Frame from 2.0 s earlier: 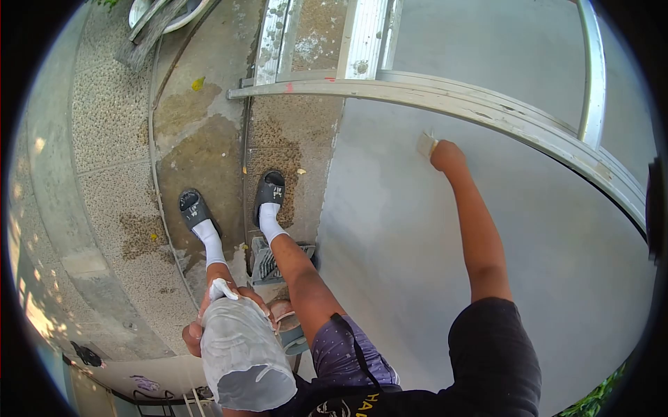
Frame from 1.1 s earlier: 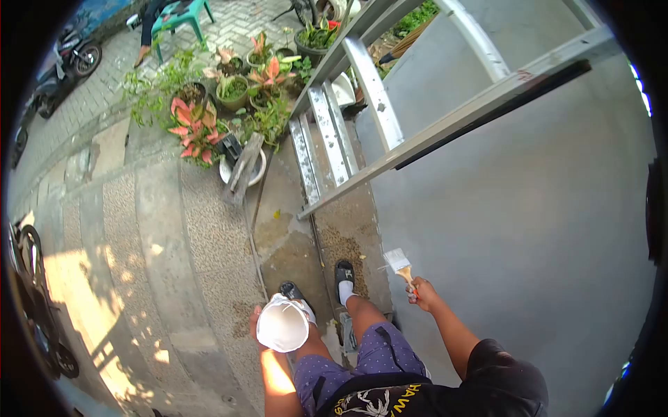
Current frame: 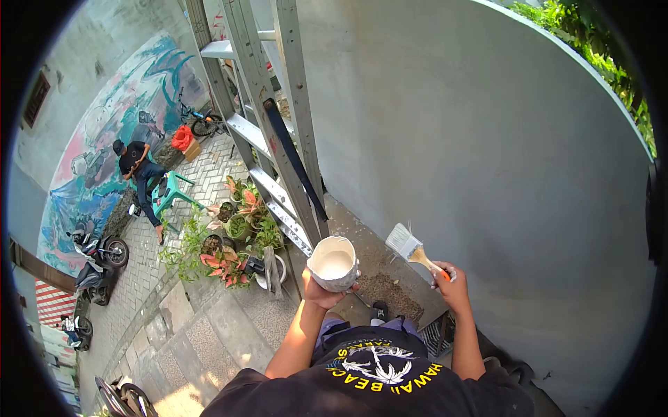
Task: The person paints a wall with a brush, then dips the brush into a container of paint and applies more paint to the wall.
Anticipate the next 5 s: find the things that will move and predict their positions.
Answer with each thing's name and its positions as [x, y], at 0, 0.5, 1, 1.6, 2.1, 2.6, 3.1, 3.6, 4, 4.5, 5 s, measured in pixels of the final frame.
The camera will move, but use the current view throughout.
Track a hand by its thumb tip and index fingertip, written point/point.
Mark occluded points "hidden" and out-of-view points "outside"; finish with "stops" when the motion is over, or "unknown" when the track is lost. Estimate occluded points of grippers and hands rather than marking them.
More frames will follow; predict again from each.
wooden paintbrush with orange tip: [415, 253] [468, 280] [305, 304] [212, 276] [220, 277] [240, 293] [316, 312] [350, 322] [342, 325] [308, 321] [314, 311]
cut plastic paint container: [334, 264] [368, 252] [294, 253] [294, 278] [285, 282] [300, 278] [309, 281] [305, 278] stops
left hand: [309, 255]/[342, 249] [345, 225]/[371, 228] [275, 238]/[307, 239] [286, 246]/[308, 263] [279, 252]/[303, 268] [290, 247]/[317, 260] [299, 249]/[326, 262] [298, 251]/[322, 266] [293, 245]/[316, 261] [293, 246]/[314, 262] [293, 250]/[316, 267]
right hand: [434, 271]/[434, 266] [515, 306]/[508, 292] [308, 411]/[344, 357] [207, 286]/[222, 278] [217, 287]/[226, 279] [248, 317]/[265, 304] [346, 374]/[352, 348] [379, 368]/[375, 348] [356, 396]/[363, 372] [297, 398]/[324, 379] [304, 386]/[327, 368]

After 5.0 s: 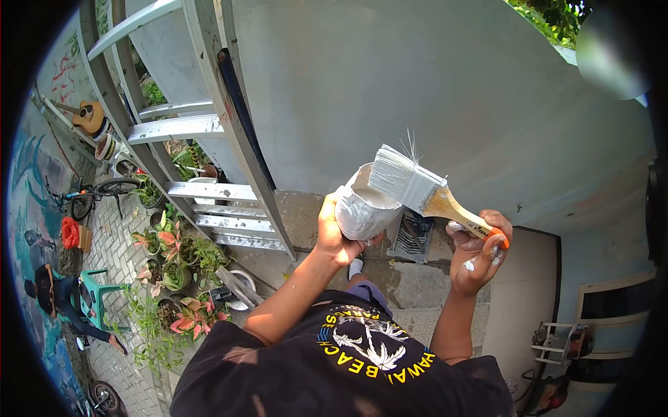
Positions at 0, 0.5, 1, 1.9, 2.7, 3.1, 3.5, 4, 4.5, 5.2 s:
wooden paintbrush with orange tip: [436, 197] [447, 208] [442, 209] [438, 208] [426, 192] [410, 172] [403, 165] [406, 162] [392, 157] [338, 174]
cut plastic paint container: [366, 204] [366, 205] [358, 199] [360, 197] [360, 201] [363, 201] [360, 194] [340, 193] [287, 191] [260, 210]
left hand: [337, 189]/[371, 187] [338, 190]/[371, 188] [331, 185]/[364, 182] [333, 179]/[365, 179] [335, 177]/[362, 183] [336, 175]/[359, 181] [333, 176]/[365, 179] [311, 170]/[349, 170] [262, 184]/[289, 175] [239, 219]/[251, 194]
right hand: [501, 238]/[489, 218] [509, 249]/[500, 229] [506, 247]/[493, 231] [505, 238]/[494, 221] [498, 186]/[488, 182] [477, 171]/[466, 164] [473, 180]/[463, 170] [487, 169]/[470, 159] [408, 194]/[401, 186] [342, 192]/[337, 191]

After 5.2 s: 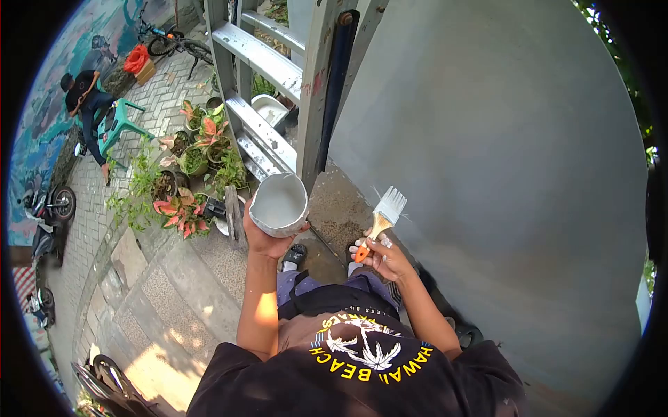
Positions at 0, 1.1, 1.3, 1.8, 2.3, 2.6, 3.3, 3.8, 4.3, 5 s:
wooden paintbrush with orange tip: [382, 221] [354, 182] [354, 175] [352, 168] [360, 170] [347, 177] [352, 156] [350, 166] [367, 175] [378, 176]
cut plastic paint container: [280, 205] [334, 289] [337, 283] [335, 290] [328, 292] [328, 290] [324, 287] [328, 288] [321, 289] [317, 290]
left hand: [254, 197]/[283, 183] [312, 289]/[320, 273] [318, 285]/[325, 270] [318, 293]/[323, 276] [309, 294]/[318, 278] [311, 293]/[319, 279] [306, 290]/[314, 275] [311, 291]/[319, 276] [303, 291]/[313, 275] [299, 292]/[310, 276]
right hand: [370, 241]/[368, 233] [350, 182]/[344, 188] [350, 175]/[345, 181] [354, 160]/[349, 166] [358, 169]/[354, 175] [347, 171]/[344, 175] [350, 153]/[346, 160] [349, 162]/[347, 167] [367, 174]/[364, 180] [379, 177]/[375, 182]

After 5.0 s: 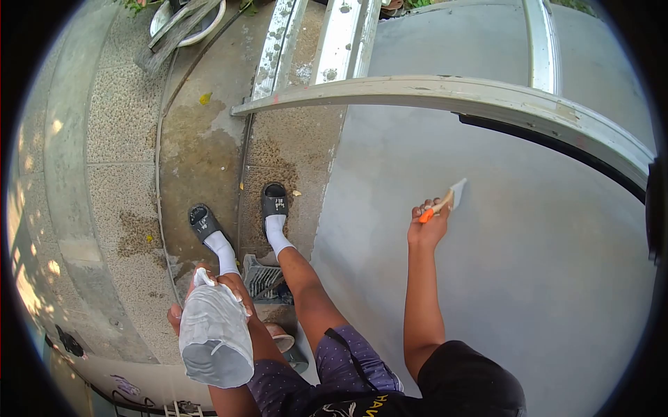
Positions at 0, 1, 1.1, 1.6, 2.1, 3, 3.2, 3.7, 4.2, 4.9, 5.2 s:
wooden paintbrush with orange tip: [447, 199] [441, 199] [425, 200] [363, 167] [460, 189] [415, 113] [400, 116] [368, 121] [460, 132] [399, 123] [495, 148]
cut plastic paint container: [215, 335] [209, 336] [212, 330] [207, 326] [196, 346] [222, 316] [219, 324] [226, 287] [215, 294] [214, 294] [205, 315]
left hand: [166, 307]/[209, 273] [162, 308]/[200, 273] [165, 304]/[205, 272] [165, 303]/[203, 277] [150, 321]/[191, 291] [176, 299]/[216, 272] [172, 302]/[213, 275] [188, 272]/[222, 252] [171, 272]/[212, 248] [176, 271]/[210, 252] [158, 292]/[198, 261]
right hand: [444, 201]/[433, 200] [439, 196]/[423, 198] [427, 199]/[411, 200] [365, 162]/[361, 163] [463, 185]/[456, 190] [422, 99]/[417, 99] [450, 94]/[442, 90] [370, 114]/[368, 113] [464, 118]/[454, 117] [407, 107]/[405, 109] [497, 139]/[488, 133]

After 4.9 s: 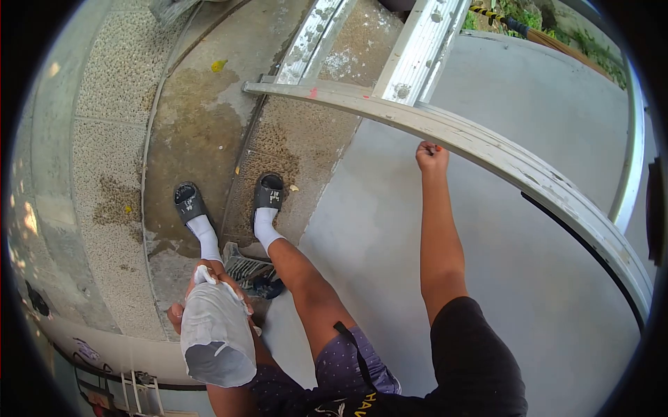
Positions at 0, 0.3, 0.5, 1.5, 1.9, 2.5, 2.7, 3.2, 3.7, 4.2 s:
wooden paintbrush with orange tip: [430, 149] [523, 208] [501, 195] [406, 378] [430, 402] outside outside hidden hidden hidden
cut plastic paint container: [217, 333] [217, 371] [218, 396] hidden hidden hidden hidden hidden hidden hidden
left hand: [169, 303]/[211, 277] [157, 346]/[204, 303] [153, 373]/[203, 329] unknown
right hand: [442, 135]/[441, 137] [528, 201]/[520, 192] [503, 188]/[491, 183] [393, 392]/[389, 386] [415, 414]/[415, 407] outside outside unknown

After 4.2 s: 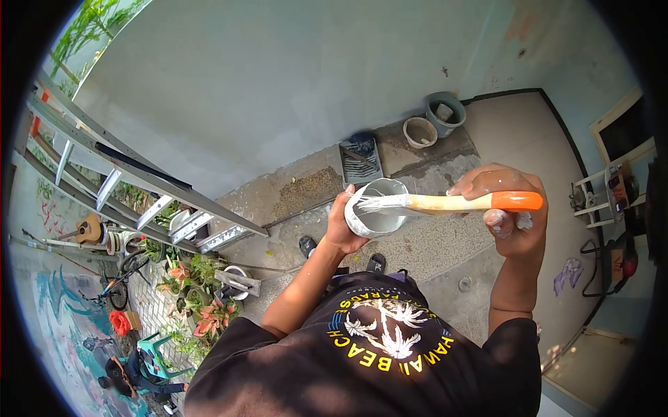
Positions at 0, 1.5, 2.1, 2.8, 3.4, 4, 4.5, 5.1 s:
wooden paintbrush with orange tip: [438, 203] [443, 191] [484, 175] [479, 164] [444, 146] [332, 135] [342, 78] [335, 71]
cut plastic paint container: [377, 208] [396, 191] [411, 182] [416, 182] [340, 146] [234, 95] [227, 73] [259, 64]
left hand: [345, 184]/[382, 186] [368, 167]/[406, 164] [383, 156]/[419, 159] [387, 155]/[422, 157] [319, 139]/[351, 135] [222, 93]/[245, 85] [218, 72]/[236, 62] [251, 64]/[266, 54]
right hand: [490, 220]/[476, 188] [452, 226]/[462, 203] [489, 215]/[508, 192] [532, 145]/[526, 140] [459, 174]/[454, 169] [335, 141]/[334, 146] [343, 83]/[340, 88] [334, 71]/[335, 78]

